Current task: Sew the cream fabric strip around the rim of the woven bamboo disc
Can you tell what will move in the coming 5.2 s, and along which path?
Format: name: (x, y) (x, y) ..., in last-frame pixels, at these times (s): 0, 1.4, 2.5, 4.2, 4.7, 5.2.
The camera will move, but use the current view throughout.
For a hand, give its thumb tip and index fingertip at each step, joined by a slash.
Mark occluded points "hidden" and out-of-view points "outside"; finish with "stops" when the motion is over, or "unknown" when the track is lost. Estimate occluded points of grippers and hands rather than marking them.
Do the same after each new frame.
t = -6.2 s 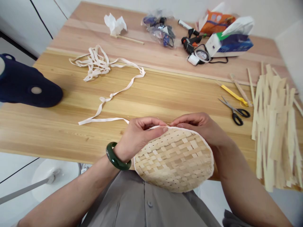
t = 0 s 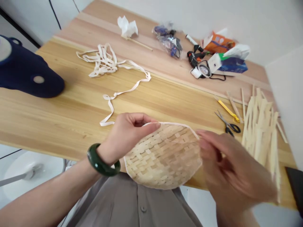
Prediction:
woven bamboo disc: (163, 156) (156, 159) (158, 163) (166, 165) (167, 167) (166, 163)
needle with cream thread: (195, 132) (162, 129) (169, 134) (211, 124) hidden hidden
right hand: (198, 144)/(196, 133) (169, 137)/(162, 136) (173, 137)/(176, 148) (256, 107)/(267, 108) unknown

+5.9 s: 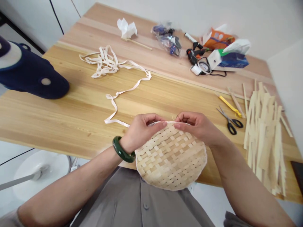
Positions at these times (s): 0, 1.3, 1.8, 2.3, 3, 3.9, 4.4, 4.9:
woven bamboo disc: (171, 156) (163, 149) (163, 148) (162, 150) (162, 150) (160, 151) stops
left hand: (170, 122)/(167, 125) (134, 125)/(140, 125) (110, 132)/(117, 126) (148, 113)/(156, 107) (162, 117)/(167, 120) (163, 122)/(166, 122) (167, 122)/(163, 125) (168, 122)/(162, 125)
right hand: (174, 125)/(178, 127) (176, 122)/(179, 127) (178, 124)/(181, 130) (175, 125)/(179, 131) (175, 126)/(178, 131) (173, 127)/(177, 132) (174, 125)/(175, 130) (177, 120)/(170, 123)

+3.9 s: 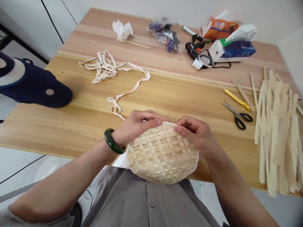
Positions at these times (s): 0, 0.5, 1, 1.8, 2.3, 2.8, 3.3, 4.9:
woven bamboo disc: (163, 153) (162, 153) (162, 153) (163, 154) (163, 154) (165, 155) (165, 155) (155, 156)
cream fabric strip: (118, 97) (118, 97) (119, 97) (119, 98) (120, 97) (120, 97) (121, 96) (131, 92)
left hand: (164, 123)/(167, 123) (169, 123)/(164, 125) (169, 123)/(163, 126) (169, 125)/(164, 128) (169, 125)/(165, 127) (170, 127)/(167, 126) (168, 126)/(167, 126) (159, 124)/(157, 127)
right hand: (175, 127)/(179, 133) (175, 125)/(177, 131) (178, 120)/(172, 123) (175, 125)/(170, 126) (177, 127)/(171, 126) (174, 125)/(170, 127) (170, 130)/(168, 129) unknown

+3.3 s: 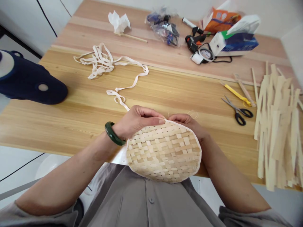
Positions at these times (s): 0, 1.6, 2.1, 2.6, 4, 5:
woven bamboo disc: (164, 151) (154, 152) (152, 151) (155, 148) stops
cream fabric strip: (117, 90) (128, 87) stops
needle with cream thread: (168, 117) hidden hidden (177, 116) (162, 121) (184, 109)
left hand: (167, 122)/(166, 121) (158, 119)/(155, 123) (154, 118)/(150, 122) (157, 118)/(153, 123) (157, 122)/(154, 127) (155, 120)/(154, 124)

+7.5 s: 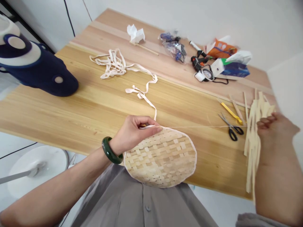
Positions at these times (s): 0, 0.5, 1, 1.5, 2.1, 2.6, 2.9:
needle with cream thread: hidden (211, 129) (169, 123) (173, 123) (173, 125) (173, 126) (175, 121)
left hand: (164, 130)/(160, 132) (161, 127)/(157, 130) (166, 125)/(161, 129) (165, 118)/(165, 125) (165, 123)/(163, 127) (168, 125)/(166, 128) (168, 127)/(164, 130)

